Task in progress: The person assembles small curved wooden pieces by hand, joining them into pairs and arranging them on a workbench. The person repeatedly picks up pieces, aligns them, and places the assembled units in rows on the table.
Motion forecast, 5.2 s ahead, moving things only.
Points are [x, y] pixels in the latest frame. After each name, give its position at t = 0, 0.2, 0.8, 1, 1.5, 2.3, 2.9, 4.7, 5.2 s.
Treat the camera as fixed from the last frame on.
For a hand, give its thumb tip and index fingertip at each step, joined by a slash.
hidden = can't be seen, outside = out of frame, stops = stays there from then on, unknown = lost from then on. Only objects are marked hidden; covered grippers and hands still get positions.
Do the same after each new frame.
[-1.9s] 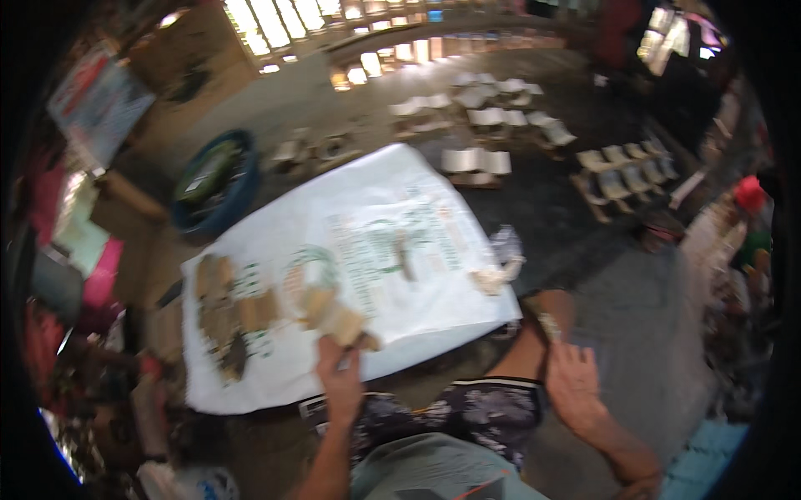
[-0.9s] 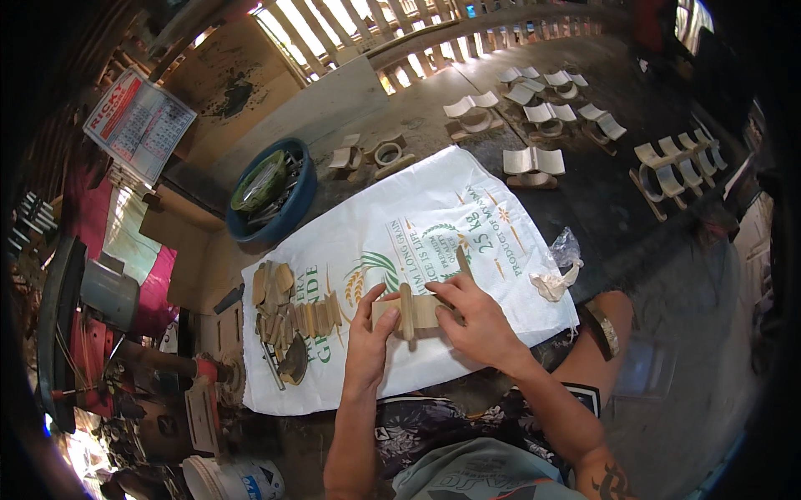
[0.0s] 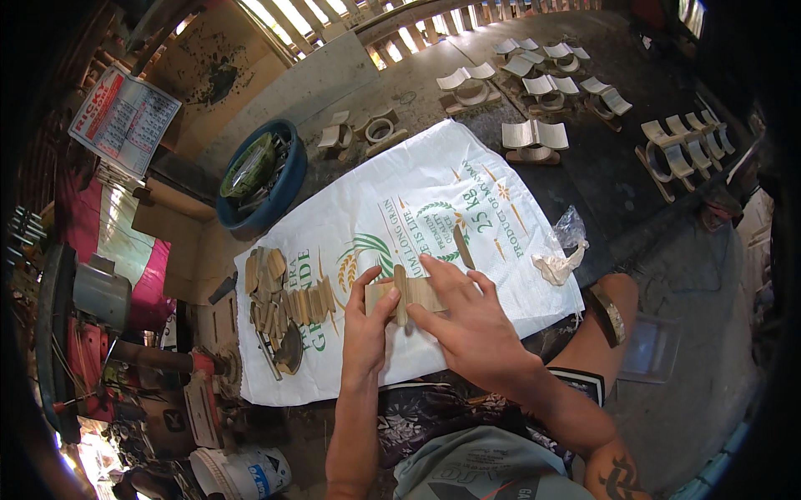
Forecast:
curved wooden holder with ring base: [404, 296] [409, 294] [399, 296] [399, 294] [398, 294] [406, 323] [405, 295] [453, 214] [407, 256]
left hand: [393, 290]/[382, 269] [362, 292]/[372, 272] [391, 289]/[384, 275] [396, 289]/[386, 275] [395, 288]/[385, 274] [369, 336]/[386, 294] [353, 298]/[379, 287] [433, 275]/[420, 237] [362, 292]/[390, 278]
right hand: [444, 325]/[422, 294] [502, 322]/[491, 302] [429, 304]/[420, 275] [428, 303]/[418, 275] [441, 324]/[424, 295] [537, 374]/[527, 363] [595, 362]/[606, 337] [469, 260]/[489, 234] [485, 279]/[503, 232]

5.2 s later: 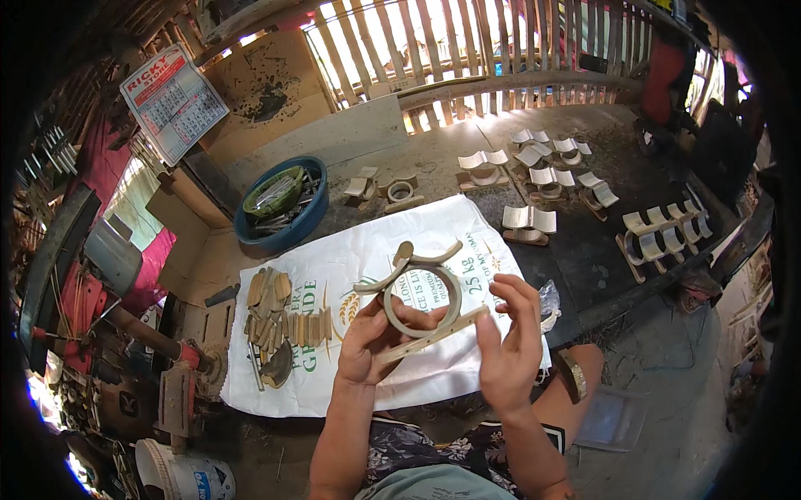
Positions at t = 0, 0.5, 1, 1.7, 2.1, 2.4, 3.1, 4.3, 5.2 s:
curved wooden holder with ring base: [417, 295] [440, 311] [461, 304] [616, 253] [613, 252] [615, 249] [617, 245] [602, 249] [602, 249]
curved wooden holder with ring base: [483, 165] [483, 165] [483, 165] [483, 165] [483, 165] [477, 168] [451, 162] [390, 342] [423, 339]
small plastic bag of white glue: [548, 312] [548, 312] [548, 312] [548, 312] [548, 312] [548, 312] [548, 312] [541, 320] [459, 374]
left hand: [376, 316]/[400, 310] [389, 339]/[418, 322] [417, 335]/[418, 321] [485, 331]/[485, 311] [442, 218]/[444, 216] [458, 188]/[448, 178] [435, 182]/[435, 182] [406, 371]/[378, 342] [436, 382]/[401, 322]
right hand: [474, 321]/[493, 288] [473, 322]/[470, 302] [475, 328]/[479, 309] [605, 278]/[613, 277] [601, 285]/[613, 279] [604, 286]/[616, 276] [607, 290]/[622, 283] [565, 313]/[553, 303] [449, 383]/[454, 364]

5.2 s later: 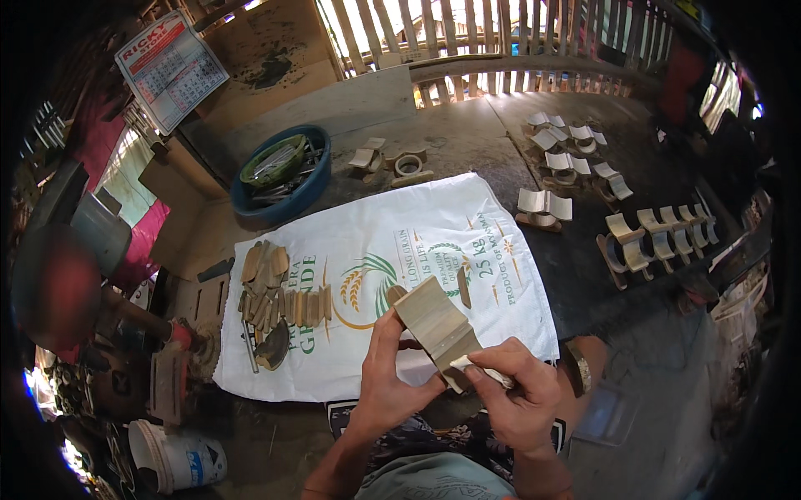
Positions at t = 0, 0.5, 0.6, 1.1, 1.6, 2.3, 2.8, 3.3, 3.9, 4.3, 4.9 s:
curved wooden holder with ring base: [438, 327] [447, 328] [448, 328] [447, 330] [446, 340] [445, 345] [444, 344] [443, 339] stops
small plastic bag of white glue: [482, 370] [477, 371] [477, 371] [482, 370] [499, 363] [510, 360] [509, 361] [510, 371] [480, 390] [480, 391] [493, 376]
left hand: [445, 371]/[412, 306] [454, 373]/[418, 306] [454, 373]/[418, 306] [452, 377]/[417, 308] [453, 381]/[416, 313] [445, 387]/[412, 318] [443, 387]/[410, 318] [441, 377]/[411, 312] [436, 369]/[413, 307] unknown
right hand: [464, 376]/[473, 357] [452, 372]/[463, 357] [452, 372]/[463, 357] [457, 369]/[469, 353] [474, 357]/[485, 345] [486, 349]/[500, 338] [486, 350]/[497, 341] [486, 357]/[497, 347] [449, 379]/[460, 367] [453, 383]/[462, 369] [472, 367]/[478, 357]

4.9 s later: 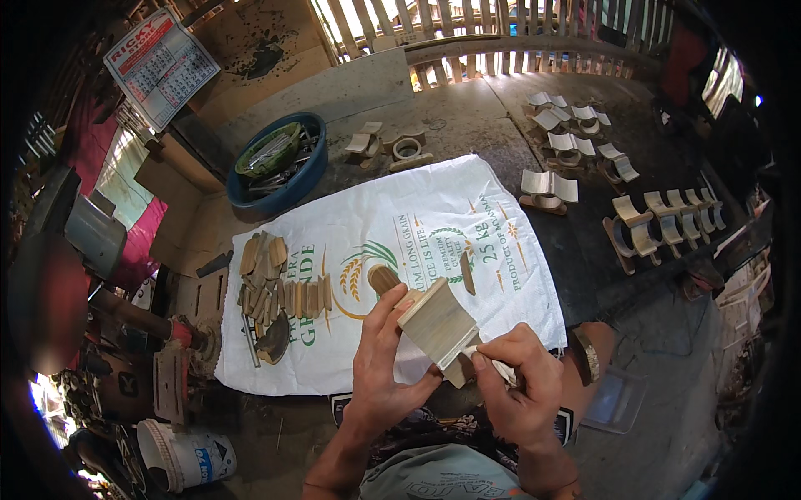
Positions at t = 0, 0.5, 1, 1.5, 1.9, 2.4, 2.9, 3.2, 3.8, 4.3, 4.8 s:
curved wooden holder with ring base: [443, 329] [442, 332] [386, 323] [365, 332] [395, 308] [437, 314] [457, 319] [462, 324] [459, 327] [459, 324] [450, 305]
small plastic bag of white glue: [499, 367] [514, 358] [526, 317] [532, 323] stops
short rounded wooden stick: [467, 272] [467, 272] [467, 272] [464, 268] [504, 300] [522, 316] [511, 321] [492, 316] [482, 316] [481, 313] [470, 291]
right hand: [476, 359]/[483, 349] [487, 346]/[497, 338] [509, 306]/[513, 297] [466, 272]/[470, 272] [512, 309]/[496, 288] [526, 327]/[510, 298] [510, 339]/[507, 304] [497, 340]/[494, 306] [488, 338]/[488, 305] [486, 336]/[486, 303] [541, 298]/[540, 271]

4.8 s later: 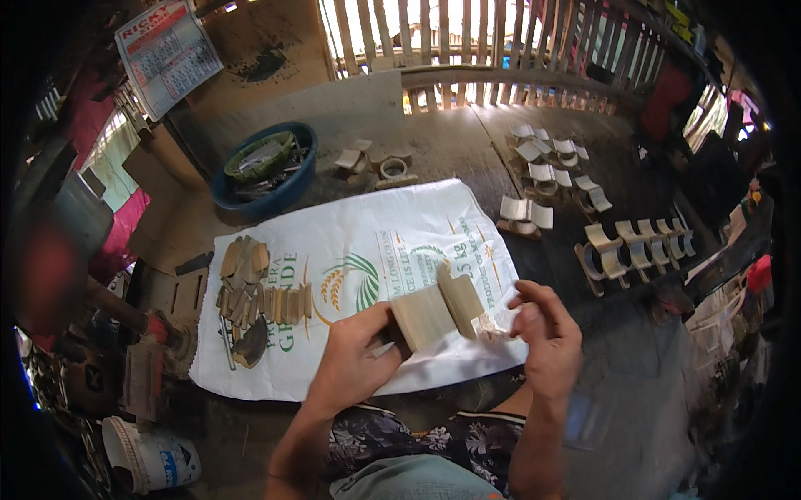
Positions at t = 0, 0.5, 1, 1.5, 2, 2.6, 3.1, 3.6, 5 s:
curved wooden holder with ring base: [432, 315] [443, 277] [434, 258] [449, 280] [464, 304] [462, 307] [463, 305] [452, 296] [418, 289]
short rounded wooden stick: [453, 301] [439, 238] [417, 224] [444, 246] [485, 295] [488, 303] [488, 301] [473, 280] [391, 254]
left hand: [412, 346]/[414, 307] [423, 278]/[438, 267] [433, 299]/[439, 256] [427, 317]/[449, 283] [422, 336]/[435, 295] [431, 339]/[444, 305] [432, 340]/[448, 304] [430, 332]/[431, 298] [374, 312]/[421, 264]
right hand: [517, 311]/[516, 287] [471, 323]/[457, 299] [432, 340]/[446, 294] [487, 302]/[482, 273] [524, 308]/[524, 290] [489, 318]/[492, 299] [488, 317]/[491, 299] [519, 301]/[530, 276] [409, 365]/[421, 329]

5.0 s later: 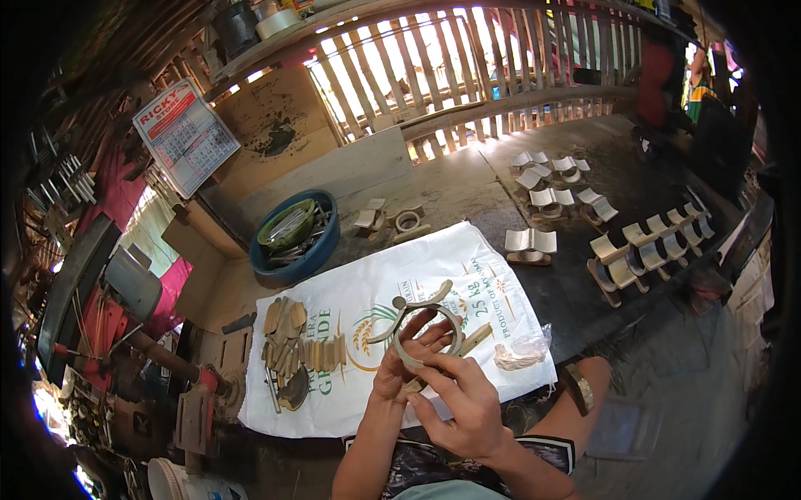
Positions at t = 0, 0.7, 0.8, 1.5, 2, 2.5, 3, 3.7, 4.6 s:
curved wooden holder with ring base: [423, 330] [434, 350] [435, 349] [548, 317] [572, 292] [567, 289] [569, 288] [574, 315] [473, 373]
short rounded wooden stick: [399, 302] [424, 323] [426, 323] [552, 310] [570, 285] [566, 283] [570, 282] [572, 311] [471, 368]
left hand: [387, 353]/[432, 307] [394, 372]/[444, 328] [395, 371]/[444, 328] [509, 314]/[514, 301] [502, 266]/[493, 250] [507, 264]/[496, 259] [504, 261]/[501, 255] [460, 341]/[462, 327] [445, 393]/[447, 368]
right hand: [417, 395]/[420, 363] [469, 356]/[472, 337] [470, 357]/[471, 337] [555, 350]/[566, 327] [573, 320]/[587, 307] [568, 320]/[583, 303] [569, 317]/[581, 307] [581, 351]/[592, 336] [504, 387]/[505, 371]

